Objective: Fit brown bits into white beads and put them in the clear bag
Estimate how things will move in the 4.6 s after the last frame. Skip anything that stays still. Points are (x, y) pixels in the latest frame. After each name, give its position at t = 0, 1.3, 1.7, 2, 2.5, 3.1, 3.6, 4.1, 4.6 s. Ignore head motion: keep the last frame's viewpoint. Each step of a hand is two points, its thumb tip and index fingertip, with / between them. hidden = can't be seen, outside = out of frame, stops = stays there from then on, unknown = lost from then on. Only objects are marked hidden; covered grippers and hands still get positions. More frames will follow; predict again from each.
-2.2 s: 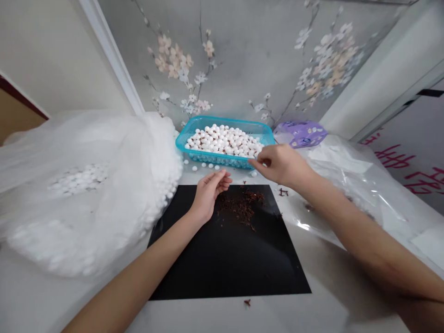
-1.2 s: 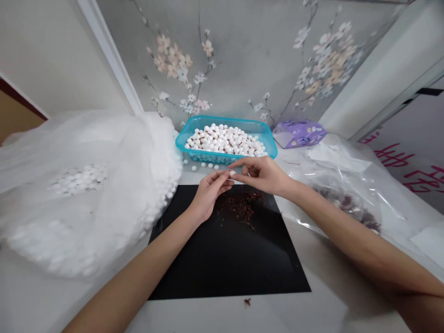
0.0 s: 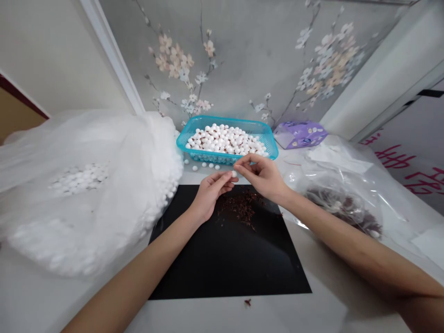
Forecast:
left hand: (232, 173)/(235, 175) (232, 173)/(233, 175) (232, 175)/(234, 175) (231, 174)/(233, 174) (231, 173)/(233, 174) (221, 177)/(225, 170) (220, 178)/(225, 173) (222, 180)/(230, 171) (225, 182)/(229, 176)
right hand: (234, 166)/(236, 169) (233, 177)/(233, 172) (232, 178)/(233, 177) (232, 178)/(231, 170) (233, 177)/(231, 174) (266, 145)/(254, 142) (239, 175)/(233, 175) (228, 190)/(226, 191) (238, 176)/(237, 178)

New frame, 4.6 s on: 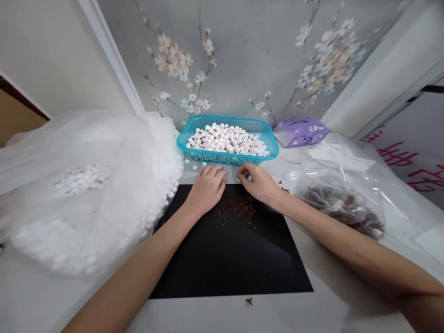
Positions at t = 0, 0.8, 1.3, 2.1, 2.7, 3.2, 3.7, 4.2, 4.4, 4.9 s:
white bead: hidden (220, 173) (232, 173) (230, 172) (230, 173) (230, 174) (227, 173) (227, 178) (227, 178) hidden
left hand: (225, 181)/(229, 176) (224, 176)/(225, 173) (230, 172)/(233, 169) (229, 172)/(230, 171) (231, 174)/(232, 173) (229, 175)/(232, 174) (226, 173)/(228, 174) (225, 174)/(227, 175) (227, 175)/(229, 176) (205, 172)/(209, 167)
right hand: (239, 175)/(237, 177) (231, 173)/(234, 174) (233, 169)/(235, 172) (233, 171)/(237, 173) (234, 171)/(238, 175) (233, 173)/(237, 175) (229, 173)/(233, 175) (229, 184)/(224, 181) (232, 182)/(227, 184) (252, 147)/(250, 146)

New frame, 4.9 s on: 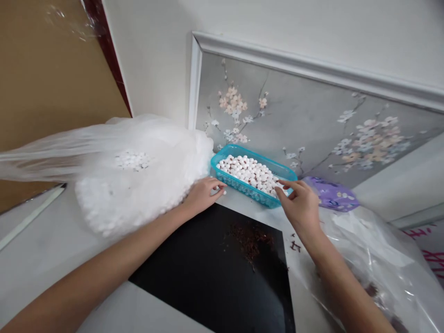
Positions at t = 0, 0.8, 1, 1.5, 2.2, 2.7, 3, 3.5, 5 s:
white bead: (225, 191) (232, 189) (239, 194) (246, 204) (247, 204) (245, 203) (245, 203) hidden hidden
white bead: hidden hidden (224, 184) (224, 184) (224, 184) (224, 184) (224, 184) hidden (248, 203)
left hand: (227, 191)/(231, 188) (234, 190)/(235, 188) (240, 195)/(241, 195) (248, 205)/(250, 204) (248, 203)/(249, 207) (246, 203)/(248, 207) (244, 200)/(248, 203) (225, 197)/(231, 189) (246, 202)/(249, 202)
right hand: (277, 186)/(276, 184) (240, 214)/(237, 216) (253, 206)/(250, 206) (255, 207)/(251, 206) (248, 209)/(248, 209) (248, 209)/(246, 211) (247, 206)/(246, 205) (270, 194)/(266, 192) (256, 201)/(253, 202)

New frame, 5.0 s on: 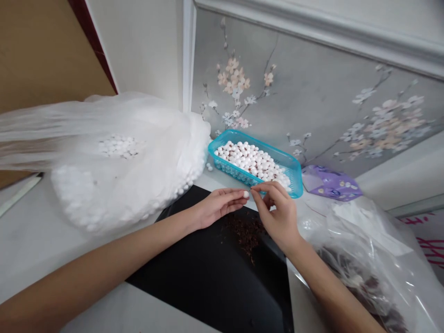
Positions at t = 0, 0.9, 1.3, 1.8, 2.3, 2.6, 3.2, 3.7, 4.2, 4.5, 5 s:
white bead: (246, 194) (244, 194) (244, 193) (243, 194) (246, 190) (283, 175) hidden hidden hidden hidden hidden
white bead: (210, 167) (210, 167) (210, 167) (210, 167) (210, 167) hidden hidden hidden hidden hidden (244, 195)
small brown bit: hidden hidden hidden hidden hidden hidden hidden hidden (240, 204) (241, 202) (250, 192)
left hand: (244, 192)/(247, 193) (245, 192)/(245, 197) (245, 192)/(245, 196) (244, 193)/(244, 196) (243, 189)/(248, 192) (223, 181)/(227, 179) (213, 179)/(212, 181) (211, 179)/(211, 178) (213, 179)/(214, 177) (214, 182)/(218, 183) (244, 196)/(246, 193)
right hand: (255, 192)/(252, 192) (247, 198)/(249, 197) (246, 198)/(250, 199) (245, 196)/(248, 200) (252, 194)/(250, 190) (285, 176)/(284, 172) (240, 214)/(235, 215) (243, 210)/(239, 213) (244, 206)/(241, 210) (245, 204)/(243, 206) (255, 195)/(252, 196)

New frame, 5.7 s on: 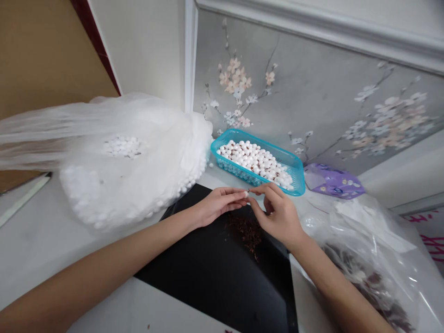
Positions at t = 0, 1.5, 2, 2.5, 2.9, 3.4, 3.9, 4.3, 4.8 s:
white bead: (246, 194) (247, 194) (295, 172) hidden hidden hidden hidden hidden hidden
white bead: hidden hidden hidden hidden hidden (240, 188) (244, 194) (244, 196) (245, 198)
left hand: (248, 195)/(249, 194) (246, 192)/(249, 196) (224, 171)/(227, 172) (216, 178)/(217, 168) (206, 171)/(208, 171) (241, 188)/(241, 187) (245, 195)/(248, 194) (245, 198)/(248, 196) (246, 200)/(248, 198)
right hand: (251, 199)/(250, 194) (249, 199)/(249, 193) (296, 173)/(297, 167) (263, 208)/(253, 206) (253, 210)/(249, 213) (254, 197)/(253, 200) (251, 198)/(250, 202) (249, 198)/(250, 201) (250, 199)/(252, 204)

